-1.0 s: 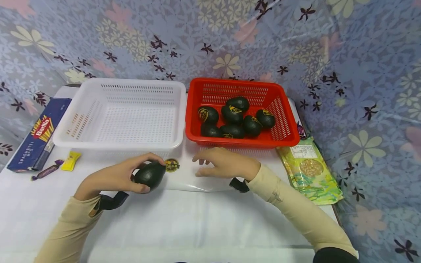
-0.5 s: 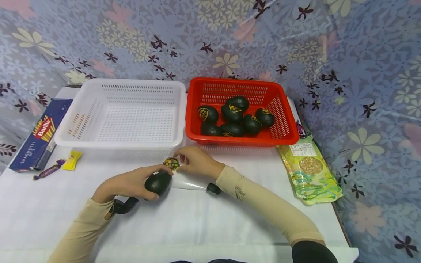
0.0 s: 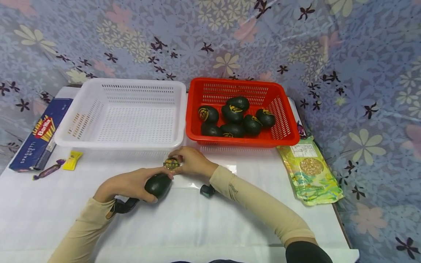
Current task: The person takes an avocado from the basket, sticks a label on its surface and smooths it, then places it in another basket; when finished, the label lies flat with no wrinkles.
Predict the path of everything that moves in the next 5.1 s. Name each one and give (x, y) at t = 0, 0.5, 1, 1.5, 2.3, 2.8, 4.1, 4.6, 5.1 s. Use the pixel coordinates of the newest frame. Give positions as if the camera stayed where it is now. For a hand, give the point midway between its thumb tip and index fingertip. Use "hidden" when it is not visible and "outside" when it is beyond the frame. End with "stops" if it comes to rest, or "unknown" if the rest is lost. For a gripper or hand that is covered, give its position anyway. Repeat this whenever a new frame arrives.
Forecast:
dark green avocado: (158, 186) (158, 186) (158, 188) (158, 188) (159, 188) (158, 188) (176, 166) (185, 161) (187, 161)
round black and gold sticker label: (172, 164) (172, 163) (171, 162) (171, 163) (171, 163) (176, 164) (197, 160) stops
left hand: (170, 188) (170, 189) (169, 191) (169, 192) (169, 192) (169, 192) (188, 164) (198, 159) (198, 159)
right hand: (176, 165) (175, 165) (174, 164) (176, 164) (175, 164) (183, 164) (196, 151) stops

